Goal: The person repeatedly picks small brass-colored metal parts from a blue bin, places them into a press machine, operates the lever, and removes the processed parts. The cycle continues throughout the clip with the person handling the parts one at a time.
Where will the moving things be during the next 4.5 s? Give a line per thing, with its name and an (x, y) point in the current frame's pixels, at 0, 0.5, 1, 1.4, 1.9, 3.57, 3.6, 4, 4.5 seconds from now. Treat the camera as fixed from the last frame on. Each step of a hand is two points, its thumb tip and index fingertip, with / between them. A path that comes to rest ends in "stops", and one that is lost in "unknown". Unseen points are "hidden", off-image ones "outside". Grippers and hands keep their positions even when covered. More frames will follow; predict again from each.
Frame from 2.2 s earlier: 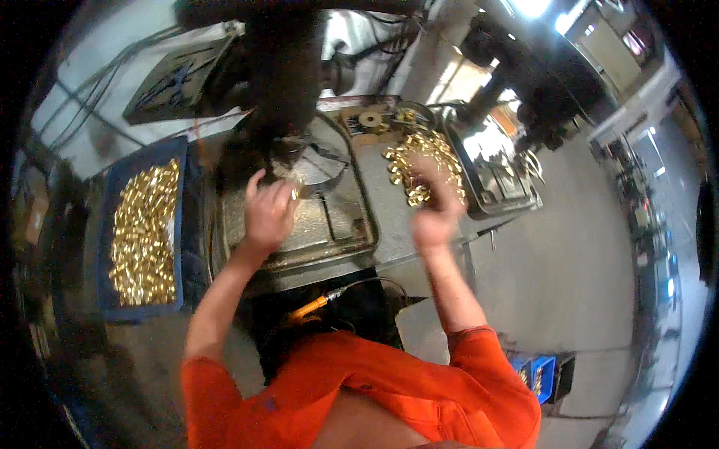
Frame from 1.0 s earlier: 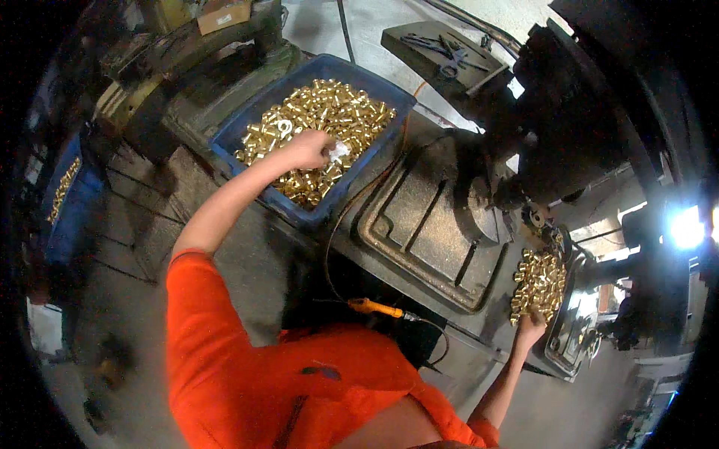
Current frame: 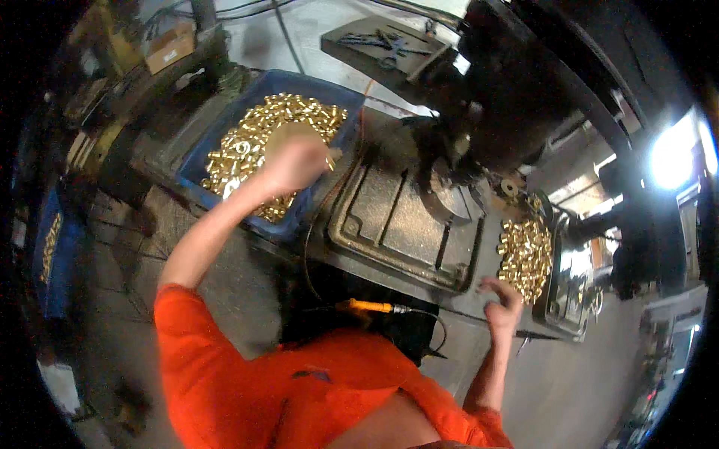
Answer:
press feed lever: (563, 127) (563, 127) (563, 127) (563, 127) (580, 122) (583, 160) (583, 175) (554, 212) (563, 127)
small brass part: (330, 162) (425, 285) (421, 224) (430, 199) (431, 193) (435, 188) (435, 188) (437, 189) (458, 248)
left hand: (325, 169)/(324, 163) (419, 285)/(424, 277) (424, 215)/(424, 219) (431, 188)/(427, 191) (428, 188)/(423, 192) (431, 202)/(439, 193) (428, 202)/(436, 193) (427, 203)/(436, 195) (445, 253)/(454, 244)
right hand: (488, 303)/(483, 281) (444, 298)/(431, 287) (484, 289)/(473, 276) (529, 271)/(516, 256) (651, 137)/(647, 119) (644, 205)/(647, 206) (638, 222)/(638, 226) (567, 292)/(563, 293) (453, 283)/(460, 255)

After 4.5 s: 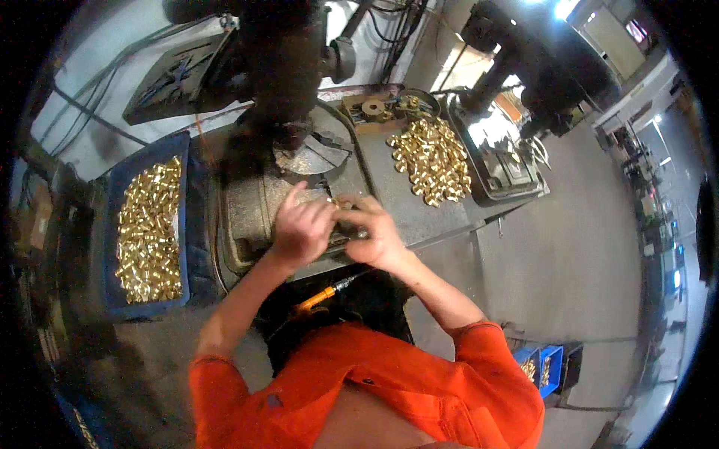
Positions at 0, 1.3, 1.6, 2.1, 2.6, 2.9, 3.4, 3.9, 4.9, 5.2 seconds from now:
press feed lever: (355, 20) (355, 20) (355, 20) (355, 20) (355, 20) (355, 20) (355, 20) (355, 20) (369, 107) (373, 88)
small brass part: hidden hidden hidden hidden (229, 232) (294, 247) (298, 231) (292, 172) stops
left hand: (328, 217)/(330, 204) (192, 223)/(187, 218) (192, 224)/(190, 223) (183, 221)/(180, 222) (220, 230)/(229, 224) (286, 243)/(291, 238) (286, 224)/(297, 222) (284, 167)/(285, 170) (281, 165)/(285, 167) (278, 168)/(291, 175)
right hand: (352, 241)/(339, 212) (432, 206)/(425, 193) (429, 212)/(422, 201) (430, 215)/(418, 203) (338, 261)/(306, 246) (322, 270)/(296, 258) (350, 232)/(326, 229) (416, 153)/(398, 152) (456, 173)/(468, 184) (492, 107)/(484, 129)

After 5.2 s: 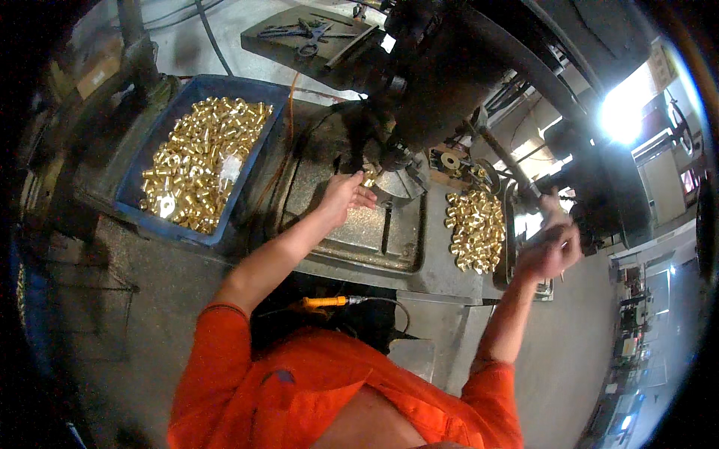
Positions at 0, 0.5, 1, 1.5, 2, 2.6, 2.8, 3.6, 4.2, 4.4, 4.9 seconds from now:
press feed lever: (512, 167) (533, 133) (498, 179) (502, 95) stops
small brass part: (368, 180) (368, 182) (367, 184) (392, 223) (452, 257) hidden hidden hidden hidden hidden hidden
small brass part: hidden hidden hidden hidden hidden hidden hidden hidden (360, 271) (362, 261) (368, 255)
left hand: (361, 171)/(366, 183) (364, 190)/(367, 182) (363, 190)/(366, 184) (380, 229)/(386, 219) (372, 235)/(377, 224) (219, 170)/(225, 158) (232, 176)/(235, 166) (222, 169)/(221, 161) (335, 271)/(351, 267) (343, 268)/(356, 261) (357, 261)/(356, 253)
right hand: (565, 219)/(551, 231) (605, 152)/(597, 147) (522, 250)/(519, 261) (413, 273)/(414, 250) (433, 264)/(431, 258) (476, 248)/(480, 237) (469, 265)/(471, 253) (465, 282)/(464, 269) (382, 285)/(363, 277) (385, 290)/(364, 284) (388, 274)/(377, 268)

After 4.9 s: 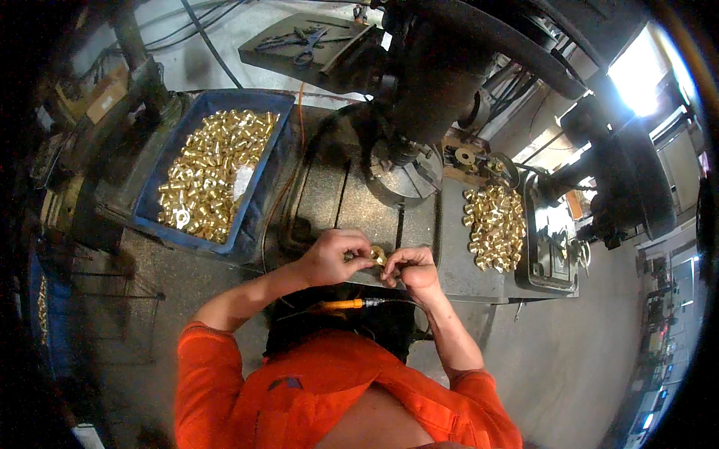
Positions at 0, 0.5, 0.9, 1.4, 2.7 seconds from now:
small brass part: (377, 257) (382, 259) (378, 269) (348, 237) (376, 184)
left hand: (367, 264)/(365, 256) (375, 260)/(384, 259) (374, 259)/(380, 263) (344, 227)/(346, 231) (373, 178)/(371, 180)
right hand: (399, 276)/(387, 270) (400, 275)/(389, 271) (401, 282)/(388, 275) (430, 334)/(427, 330) (478, 293)/(473, 274)

